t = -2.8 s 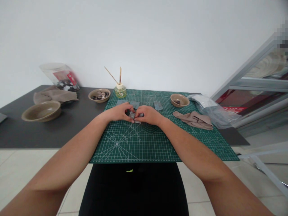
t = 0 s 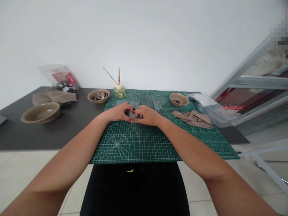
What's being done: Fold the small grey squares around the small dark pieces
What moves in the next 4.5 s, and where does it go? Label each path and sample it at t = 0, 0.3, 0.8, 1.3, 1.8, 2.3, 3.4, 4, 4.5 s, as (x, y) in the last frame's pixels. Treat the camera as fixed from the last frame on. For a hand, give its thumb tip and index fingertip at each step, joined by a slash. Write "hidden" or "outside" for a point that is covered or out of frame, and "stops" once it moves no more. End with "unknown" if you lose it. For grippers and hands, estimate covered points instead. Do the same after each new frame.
grey sandpaper square: (135, 117) (134, 117) (134, 117) (134, 118) (135, 118) (135, 117) (135, 111) (138, 105) (136, 106)
small dark piece: hidden hidden hidden hidden (131, 113) (131, 113) (126, 99) (125, 101) (131, 101)
left hand: (134, 123)/(133, 115) (134, 123)/(133, 115) (134, 123)/(133, 115) (134, 122)/(133, 115) (134, 118)/(135, 115) (134, 116)/(133, 114) (129, 102)/(126, 98) (130, 104)/(128, 101) (133, 106)/(130, 102)
right hand: (135, 120)/(138, 120) (135, 116)/(136, 117) (133, 118)/(135, 119) (133, 119)/(135, 119) (135, 121)/(137, 113) (135, 122)/(136, 113) (137, 113)/(138, 111) (138, 108)/(141, 109) (138, 107)/(131, 100)

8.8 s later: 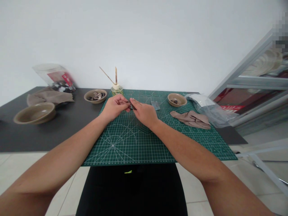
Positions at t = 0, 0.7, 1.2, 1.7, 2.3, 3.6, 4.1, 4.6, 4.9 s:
grey sandpaper square: (132, 106) (132, 107) (133, 106) (131, 106) (131, 106) (138, 106) stops
right hand: (134, 108)/(129, 99) (134, 109)/(129, 99) (135, 108)/(130, 99) (134, 109)/(128, 100) (134, 109)/(128, 100) (133, 107)/(132, 105) (132, 106)/(131, 105) (132, 106)/(133, 108) (132, 107)/(134, 109)

